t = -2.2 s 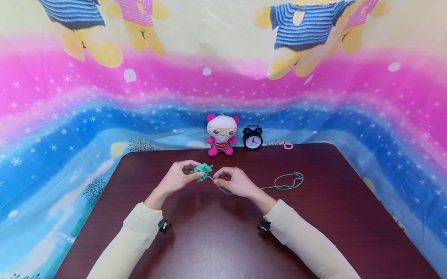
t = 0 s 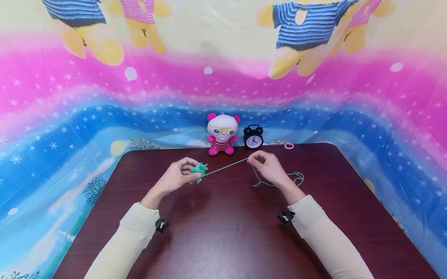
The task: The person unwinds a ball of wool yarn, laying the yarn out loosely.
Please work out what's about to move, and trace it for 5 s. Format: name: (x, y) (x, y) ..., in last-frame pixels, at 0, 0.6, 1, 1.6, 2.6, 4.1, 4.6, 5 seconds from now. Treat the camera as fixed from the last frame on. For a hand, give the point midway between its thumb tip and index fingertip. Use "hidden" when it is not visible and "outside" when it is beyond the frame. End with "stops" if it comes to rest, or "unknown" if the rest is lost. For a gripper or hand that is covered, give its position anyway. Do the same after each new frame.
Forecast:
green wool yarn ball: (199, 170) (198, 171) (196, 173) (194, 172) (190, 173) stops
left hand: (202, 171) (201, 172) (199, 175) (197, 173) stops
right hand: (250, 160) (261, 157) (274, 152) (294, 149) (327, 146) (316, 169) (307, 167) (295, 167)

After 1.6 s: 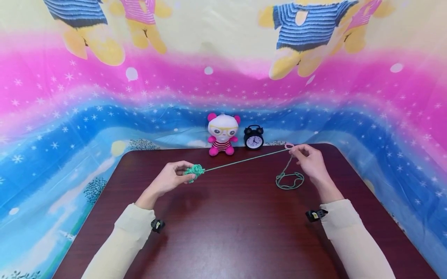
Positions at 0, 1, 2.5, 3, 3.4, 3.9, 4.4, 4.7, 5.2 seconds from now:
right hand: (294, 149) (327, 146) (316, 169) (307, 168) (295, 167) (273, 170) (251, 173) (240, 173) (226, 174)

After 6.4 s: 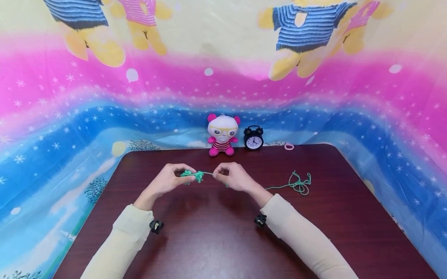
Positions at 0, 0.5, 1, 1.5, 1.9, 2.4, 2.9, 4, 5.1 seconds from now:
green wool yarn ball: (193, 176) (192, 175) (190, 175) (187, 174) (185, 174) stops
left hand: (197, 176) (196, 175) (193, 175) (191, 175) (189, 175) (187, 175) stops
right hand: (216, 176) (233, 163) (252, 152) (272, 146) (290, 143) (313, 143) (333, 143) (318, 172) (291, 172)

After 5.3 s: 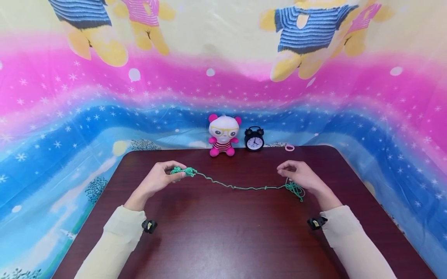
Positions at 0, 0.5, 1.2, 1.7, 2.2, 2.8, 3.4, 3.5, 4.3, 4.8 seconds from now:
right hand: (281, 171) (255, 169) (229, 174) (216, 177) (209, 179) (215, 175) (240, 157) (244, 156) (278, 147) (302, 143)

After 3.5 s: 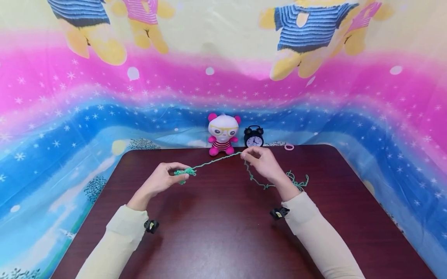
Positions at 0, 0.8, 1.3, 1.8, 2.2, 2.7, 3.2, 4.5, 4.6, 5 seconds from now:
right hand: (244, 155) (278, 147) (302, 142) (330, 141) (346, 143) (357, 143) (336, 154) (302, 170) (298, 170) (283, 170)

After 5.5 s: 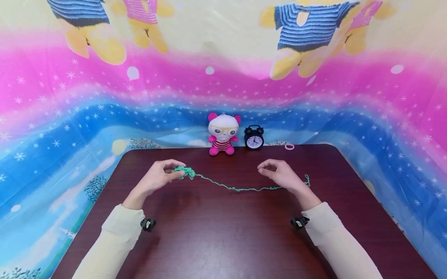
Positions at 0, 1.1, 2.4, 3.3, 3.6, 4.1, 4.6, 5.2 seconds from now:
right hand: (261, 170) (218, 177) (218, 172) (243, 158) (248, 156) (263, 151) (274, 148) (298, 147)

